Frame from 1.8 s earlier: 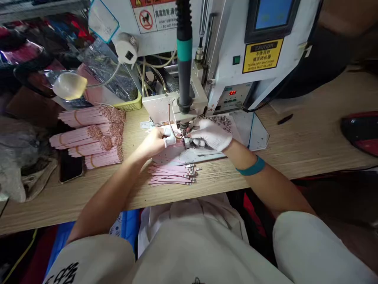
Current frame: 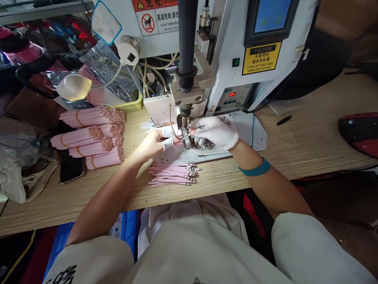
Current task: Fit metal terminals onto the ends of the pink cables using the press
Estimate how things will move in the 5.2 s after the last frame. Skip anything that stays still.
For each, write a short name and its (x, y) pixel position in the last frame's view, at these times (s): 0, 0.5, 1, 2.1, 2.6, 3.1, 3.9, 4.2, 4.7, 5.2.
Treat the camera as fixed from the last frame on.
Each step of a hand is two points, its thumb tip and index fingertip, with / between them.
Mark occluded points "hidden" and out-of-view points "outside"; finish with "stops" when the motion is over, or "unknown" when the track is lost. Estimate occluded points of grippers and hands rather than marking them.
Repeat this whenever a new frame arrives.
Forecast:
pink cable: (173, 141) (173, 140) (173, 140) (172, 149) hidden hidden hidden hidden hidden hidden
pink cable: hidden hidden hidden hidden (176, 142) (175, 141) (174, 140) (175, 140) (174, 139) (173, 153)
small metal terminal: (190, 129) (186, 133) (186, 136) (186, 150) hidden hidden hidden hidden hidden hidden
small metal terminal: hidden hidden hidden hidden (196, 137) (194, 129) (187, 133) (187, 135) (187, 135) hidden
left hand: (180, 143)/(176, 145) (179, 143)/(176, 145) (175, 142)/(175, 144) (179, 154)/(179, 154) (172, 147)/(172, 149) (168, 147)/(171, 151) (183, 142)/(180, 143) stops
right hand: (191, 133)/(192, 131) (188, 136)/(189, 131) (187, 136)/(188, 131) (200, 127)/(199, 124) (199, 137)/(196, 139) (194, 131)/(193, 131) (188, 137)/(188, 132) (187, 136)/(189, 132) (187, 137)/(189, 131) (202, 134)/(199, 135)

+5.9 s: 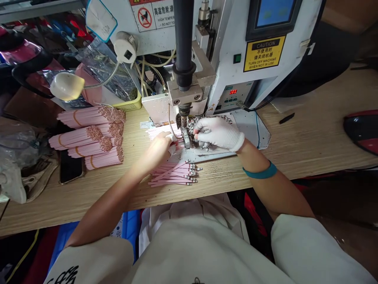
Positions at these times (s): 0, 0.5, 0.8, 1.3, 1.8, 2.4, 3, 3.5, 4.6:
pink cable: (176, 143) (175, 142) (172, 139) (172, 141) (173, 140) (173, 140) (174, 140) (173, 139) (172, 155)
small metal terminal: (194, 134) (195, 130) (194, 129) (185, 134) (186, 133) (186, 134) (189, 132) (186, 135) hidden
left hand: (174, 146)/(176, 148) (173, 146)/(174, 151) (169, 145)/(172, 150) (182, 142)/(177, 146) (178, 142)/(178, 144) (179, 141)/(179, 143) (182, 142)/(179, 144) (181, 141)/(180, 141) (178, 155)/(179, 155)
right hand: (196, 136)/(194, 135) (198, 129)/(196, 133) (195, 128)/(197, 131) (188, 135)/(188, 132) (188, 135)/(188, 132) (188, 135)/(188, 132) (190, 133)/(193, 136) (186, 136)/(191, 137) (209, 129)/(206, 130)

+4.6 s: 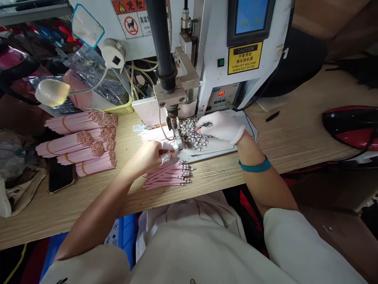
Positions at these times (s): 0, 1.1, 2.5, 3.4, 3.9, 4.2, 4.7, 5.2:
small metal terminal: hidden (178, 132) (178, 134) (178, 136) (178, 140) (179, 145) (179, 146) hidden
left hand: (171, 157)/(172, 157) (175, 145)/(174, 144) (171, 144)/(170, 146) (175, 143)/(173, 142) (174, 144)/(172, 144) (176, 147)/(173, 148) (176, 152)/(168, 156) (162, 148)/(162, 151)
right hand: (200, 129)/(198, 131) (179, 135)/(180, 131) (179, 136)/(181, 132) (179, 136)/(182, 132) (186, 131)/(186, 127) (188, 134)/(189, 136) (181, 144)/(186, 149) (206, 129)/(203, 132)

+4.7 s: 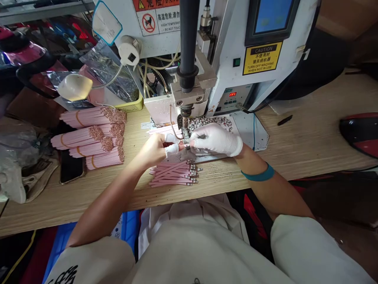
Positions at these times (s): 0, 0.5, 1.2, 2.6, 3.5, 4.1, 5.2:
pink cable: hidden hidden hidden hidden hidden (174, 137) (181, 172)
left hand: (185, 151)/(176, 155) (170, 146)/(169, 150) (176, 145)/(177, 146) (182, 143)/(179, 144) (180, 142)/(179, 143) (169, 141)/(172, 140) (185, 181)/(187, 183)
right hand: (190, 144)/(195, 149) (215, 130)/(212, 132) (194, 133)/(194, 132) (187, 136)/(190, 132) (187, 136)/(190, 131) (196, 129)/(196, 128) (187, 172)/(184, 170)

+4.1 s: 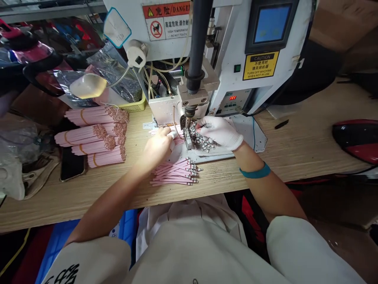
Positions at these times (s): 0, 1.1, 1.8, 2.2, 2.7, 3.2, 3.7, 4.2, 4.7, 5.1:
pink cable: (175, 137) (183, 171) (173, 154) (169, 157) (176, 149) hidden hidden hidden hidden hidden
small metal terminal: hidden hidden hidden hidden hidden hidden hidden (197, 134) (189, 131) (188, 132)
left hand: (171, 141)/(173, 140) (186, 180)/(188, 182) (164, 151)/(161, 153) (161, 159)/(164, 161) (161, 157)/(165, 143) (168, 150)/(170, 143) (182, 177)/(178, 166) (168, 146)/(171, 148) (179, 141)/(177, 145) (180, 142)/(178, 143)
right hand: (197, 130)/(198, 129) (188, 170)/(186, 169) (190, 157)/(187, 151) (183, 154)/(180, 151) (184, 154)/(184, 147) (220, 138)/(215, 137) (202, 139)/(202, 140) (199, 135)/(198, 136) (188, 136)/(190, 132) (188, 136)/(190, 132)

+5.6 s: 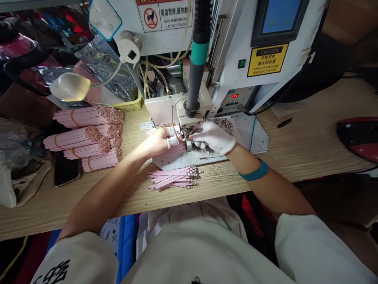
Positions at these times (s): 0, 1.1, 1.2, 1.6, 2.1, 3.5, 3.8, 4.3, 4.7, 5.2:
pink cable: hidden (176, 146) (176, 144) (174, 144) (174, 143) (174, 142) (174, 161) hidden hidden hidden
small metal terminal: hidden (195, 147) (196, 139) (192, 136) (189, 136) (189, 136) hidden hidden hidden hidden
left hand: (183, 142)/(180, 144) (173, 149)/(174, 149) (171, 148)/(174, 150) (169, 145)/(174, 143) (178, 142)/(177, 145) (180, 143)/(177, 145) (175, 157)/(177, 156) (169, 145)/(174, 145) (176, 143)/(176, 143) (183, 146)/(181, 145)
right hand: (188, 138)/(191, 133) (197, 146)/(197, 147) (196, 140)/(198, 140) (192, 139)/(196, 134) (190, 138)/(191, 134) (191, 136)/(194, 132) (206, 133)/(202, 135) (199, 136)/(199, 137) (197, 133)/(196, 132) (187, 138)/(190, 134)

